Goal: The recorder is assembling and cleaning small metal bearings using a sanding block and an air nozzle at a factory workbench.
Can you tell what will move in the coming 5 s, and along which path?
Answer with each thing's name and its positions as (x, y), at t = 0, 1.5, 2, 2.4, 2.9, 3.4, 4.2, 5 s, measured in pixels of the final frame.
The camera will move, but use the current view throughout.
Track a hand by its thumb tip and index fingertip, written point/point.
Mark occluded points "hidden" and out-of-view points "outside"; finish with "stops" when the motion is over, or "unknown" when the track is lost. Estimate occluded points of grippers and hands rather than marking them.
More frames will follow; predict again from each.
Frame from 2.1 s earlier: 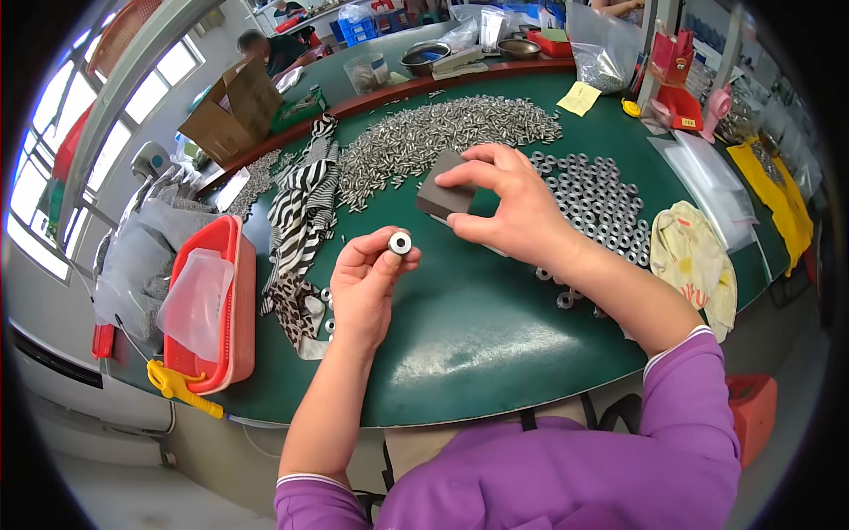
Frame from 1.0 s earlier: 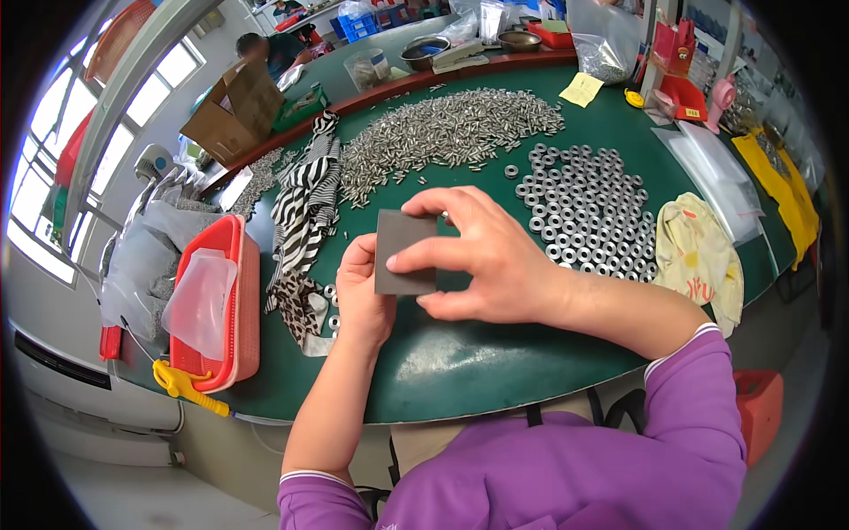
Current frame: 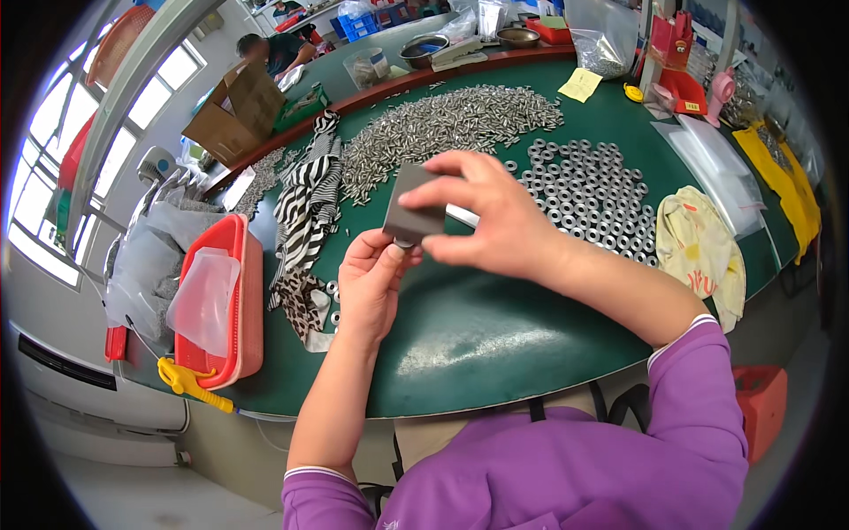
dark gray sanding block: (415, 204) (446, 172) (414, 218) (411, 220) (426, 188) (431, 187) (429, 278) (427, 279)
left hand: (397, 247)/(397, 232) (391, 244)/(391, 226) (397, 248)/(392, 231) (394, 247)/(391, 230) (390, 245)/(391, 226) (380, 236)/(384, 221) (298, 253)/(297, 247) (297, 258)/(291, 251)
right hand: (441, 251)/(416, 211) (456, 213)/(442, 175) (439, 257)/(420, 219) (439, 261)/(416, 224) (448, 226)/(430, 194) (455, 223)/(436, 191) (451, 307)/(424, 282) (450, 306)/(424, 282)

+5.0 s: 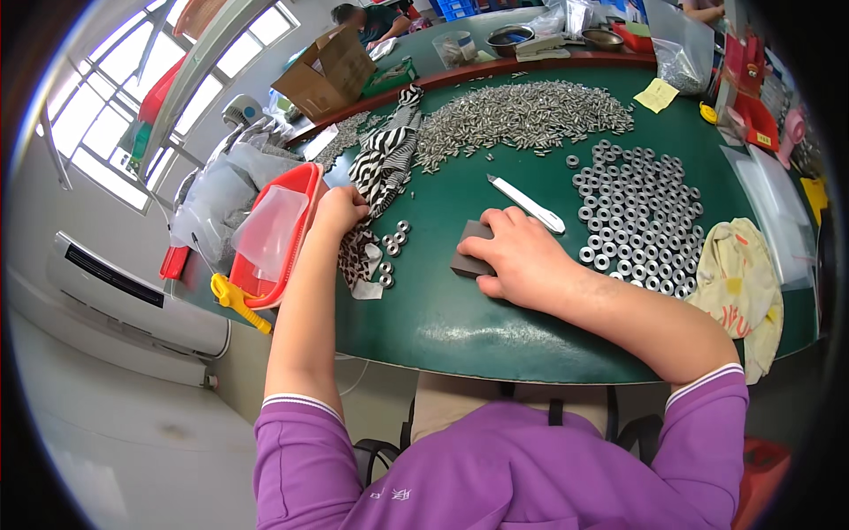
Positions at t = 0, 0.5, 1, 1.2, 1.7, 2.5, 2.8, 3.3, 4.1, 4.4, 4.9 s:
dark gray sanding block: (474, 249) (474, 248) (471, 250) (476, 246) (473, 248) (484, 160) (455, 210) (496, 154) (497, 153) (460, 213) (490, 154)
small metal bearing ring: hidden hidden hidden hidden (415, 174) (467, 196) (466, 196) (464, 195) stops
left hand: (363, 212)/(359, 205) (363, 232)/(361, 224) (359, 215)/(358, 208) (363, 227)/(362, 220) (408, 183)/(409, 163) (461, 200)/(437, 163) stops
right hand: (489, 279)/(470, 252) (489, 278)/(471, 250) (489, 282)/(469, 253) (490, 277)/(471, 248) (485, 280)/(465, 250) (497, 202)/(486, 157) (480, 240)/(460, 195) (503, 200)/(492, 161) (503, 197)/(494, 157) (481, 243)/(460, 202) (500, 199)/(488, 159)

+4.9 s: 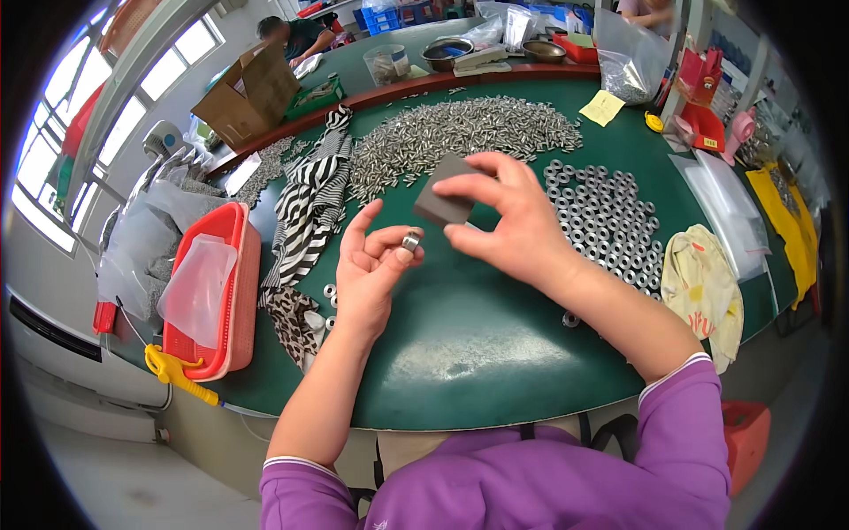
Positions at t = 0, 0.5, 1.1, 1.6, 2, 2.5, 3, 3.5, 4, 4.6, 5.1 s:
dark gray sanding block: (447, 191) (457, 185) (419, 235) (450, 187) (454, 186) (417, 251) (443, 199) (417, 237) (459, 183) (411, 266) (450, 188)
left hand: (409, 249)/(377, 205) (403, 245)/(383, 206) (404, 253)/(404, 230) (405, 253)/(406, 229) (404, 253)/(405, 230) (403, 252)/(402, 229) (401, 246)/(401, 217) (405, 246)/(404, 222) (408, 253)/(410, 229) (405, 253)/(405, 230) (405, 249)/(407, 221)
right hand: (459, 241)/(445, 198) (467, 222)/(460, 179) (445, 270)/(426, 226) (458, 236)/(448, 192) (461, 233)/(452, 191) (441, 291)/(421, 252) (458, 239)/(447, 193) (446, 275)/(426, 224) (466, 228)/(455, 184) (436, 296)/(414, 257) (465, 231)/(454, 184)

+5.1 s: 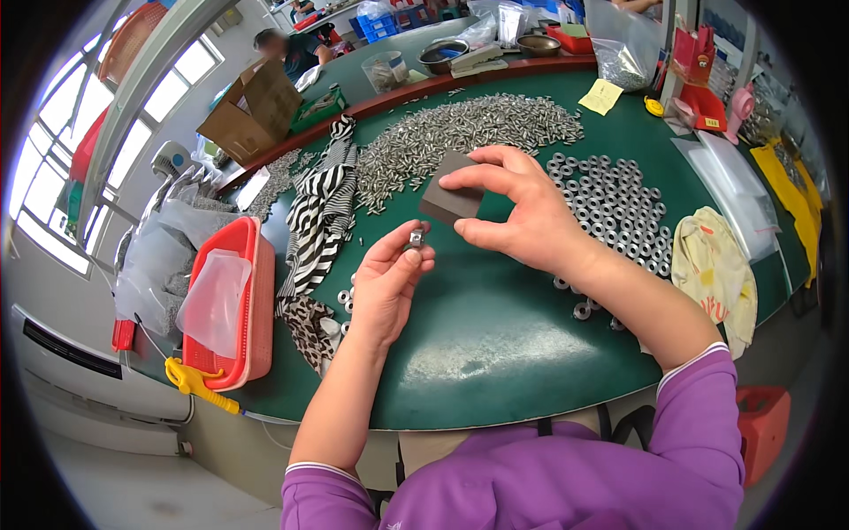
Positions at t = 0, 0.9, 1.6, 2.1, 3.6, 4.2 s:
dark gray sanding block: (452, 188) (445, 202) (458, 180) (437, 228) (425, 250) (456, 190)
right hand: (470, 230)/(456, 184) (463, 247)/(447, 205) (471, 228)/(456, 186) (457, 272)/(432, 232) (453, 291)/(423, 253) (466, 237)/(451, 196)

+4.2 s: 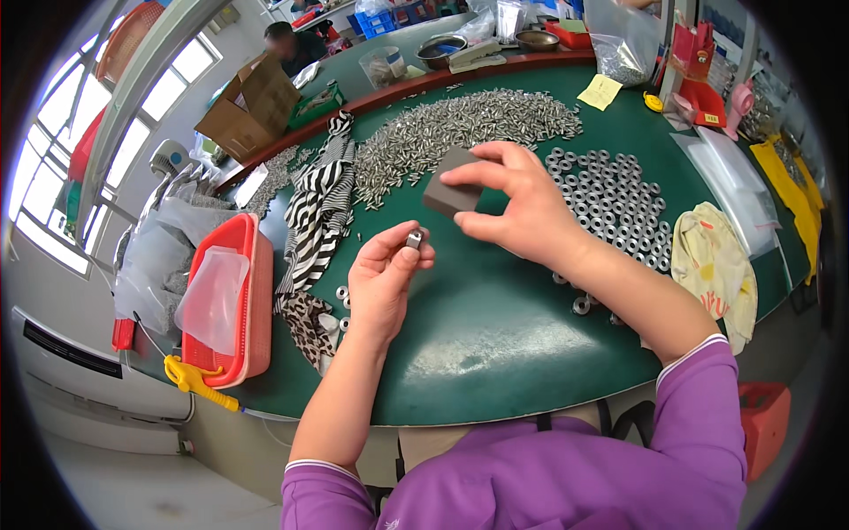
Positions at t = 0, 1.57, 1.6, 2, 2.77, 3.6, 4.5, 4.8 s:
dark gray sanding block: (455, 184) (455, 182) (459, 177) (464, 177) (450, 192) (417, 269) (433, 212) (452, 186)
right hand: (465, 232)/(450, 190) (457, 241)/(439, 201) (464, 225)/(450, 185) (472, 219)/(460, 178) (467, 235)/(451, 190) (448, 294)/(417, 257) (460, 252)/(441, 209) (469, 222)/(457, 180)

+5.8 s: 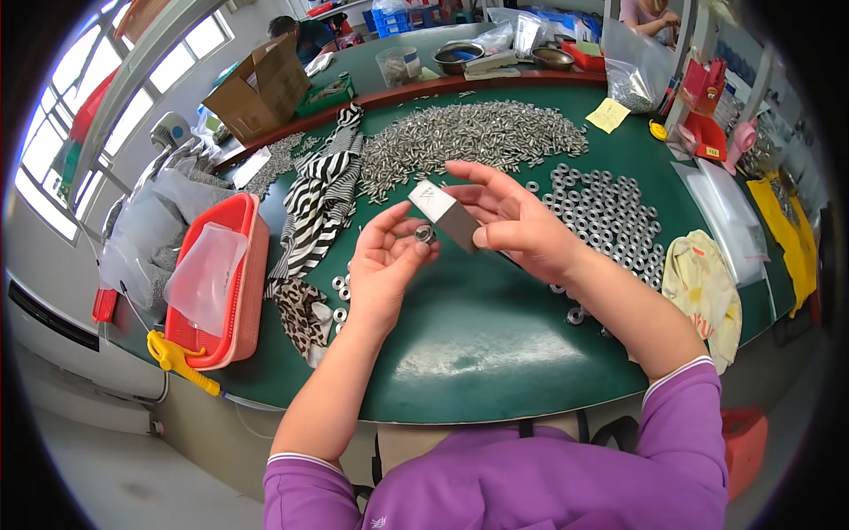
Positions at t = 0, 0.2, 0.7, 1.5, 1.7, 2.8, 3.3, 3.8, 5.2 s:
dark gray sanding block: (446, 216) (444, 220) (447, 219) (448, 221) (445, 226) (429, 238) (437, 212) (444, 206) (456, 182)
small metal bearing ring: (424, 233) (428, 237) (434, 240) (434, 241) (434, 241) hidden (427, 251) (433, 250) (426, 247)
left hand: (423, 243)/(406, 205) (427, 246)/(393, 195) (438, 251)/(397, 195) unknown
right hand: (480, 240)/(452, 168) (479, 257)/(447, 169) (475, 258)/(449, 170) (473, 261)/(447, 177) (471, 265)/(448, 180) (457, 273)/(442, 179) (454, 250)/(461, 159) (455, 249)/(468, 157) (457, 232)/(478, 143)

